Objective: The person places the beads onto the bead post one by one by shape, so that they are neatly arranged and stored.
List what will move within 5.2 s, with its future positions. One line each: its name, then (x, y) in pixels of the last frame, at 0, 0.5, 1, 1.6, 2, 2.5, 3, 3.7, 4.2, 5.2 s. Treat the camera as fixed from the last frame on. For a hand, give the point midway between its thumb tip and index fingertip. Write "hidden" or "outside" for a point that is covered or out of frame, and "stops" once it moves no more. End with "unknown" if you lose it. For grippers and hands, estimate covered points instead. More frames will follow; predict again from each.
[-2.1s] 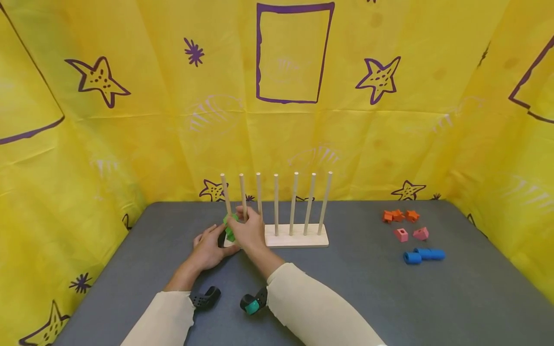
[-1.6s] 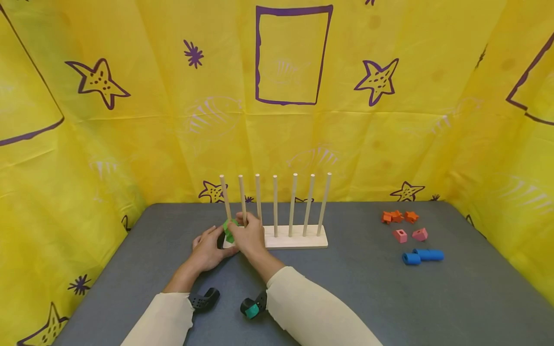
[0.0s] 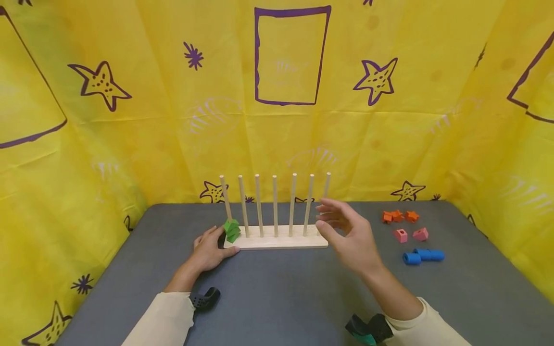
blue cylinder bead: (412, 259) (412, 259) (412, 259) (412, 259) (410, 257) (399, 244) (385, 233) (349, 198) (302, 171) (256, 174)
right hand: (316, 214) (363, 220) (401, 233) (407, 253) (404, 258) (395, 246) (381, 235) (346, 197) (296, 172) (248, 172)

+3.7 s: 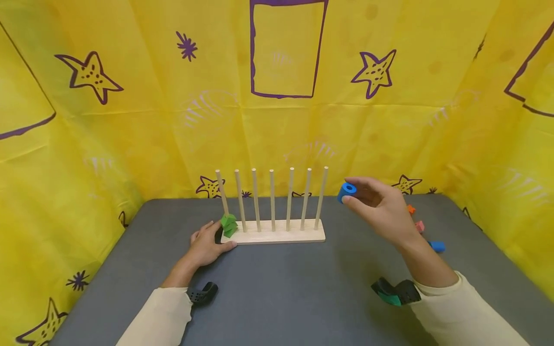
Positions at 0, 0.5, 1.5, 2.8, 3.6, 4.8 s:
blue cylinder bead: (347, 193) (300, 166) (253, 169) (257, 206) (259, 224) (259, 228)
right hand: (343, 192) (293, 167) (245, 167) (250, 206) (253, 223) (303, 215)

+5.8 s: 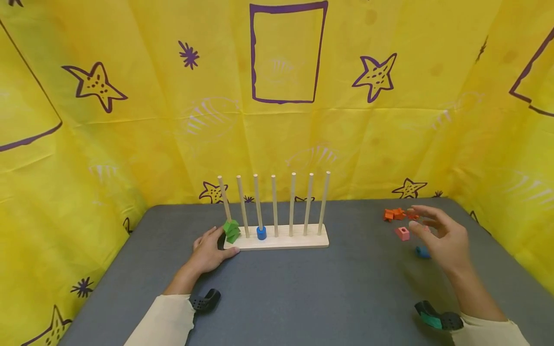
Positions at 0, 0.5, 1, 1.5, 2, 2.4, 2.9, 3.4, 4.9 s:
blue cylinder bead: (422, 252) (422, 252) (422, 252) (426, 251) (430, 233) (423, 228) (408, 219) (384, 200) (264, 159)
right hand: (412, 218) (434, 227) (427, 245) (418, 251) (424, 230) (419, 228) (405, 218) (381, 199) (255, 158)

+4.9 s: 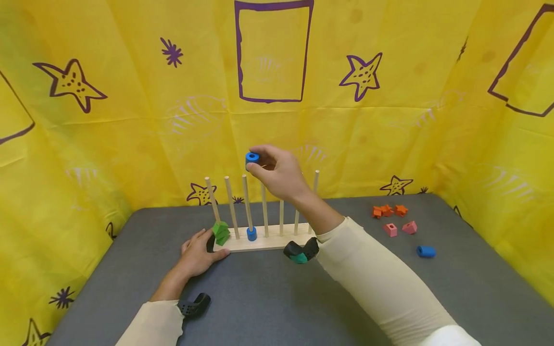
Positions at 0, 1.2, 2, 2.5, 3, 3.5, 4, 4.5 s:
blue cylinder bead: (253, 160) (246, 184) (249, 205) (251, 218) (251, 224) stops
right hand: (244, 159) (239, 180) (241, 204) (243, 216) (244, 222) (245, 222) (265, 207) (304, 196)

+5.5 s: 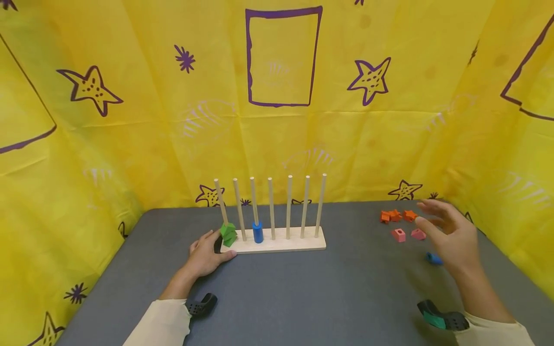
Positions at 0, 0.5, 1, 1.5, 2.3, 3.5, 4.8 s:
blue cylinder bead: (435, 259) (435, 259) (435, 259) (437, 258) (426, 244) (379, 199) (271, 159)
right hand: (420, 212) (432, 228) (432, 244) (426, 253) (424, 241) (379, 198) (264, 158)

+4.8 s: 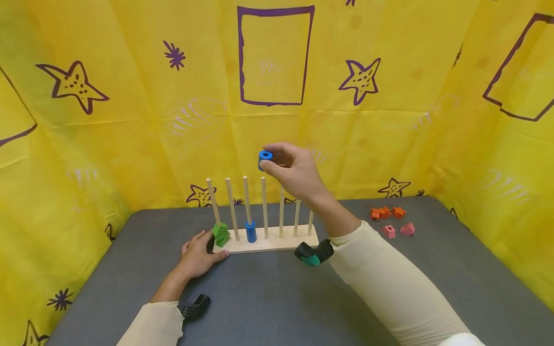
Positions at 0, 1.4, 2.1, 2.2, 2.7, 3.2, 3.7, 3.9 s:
blue cylinder bead: (266, 159) (246, 179) (247, 190) (247, 194) (248, 209) (250, 218) stops
right hand: (258, 157) (237, 176) (240, 191) (240, 193) (242, 208) (243, 217) (256, 217) (265, 217)

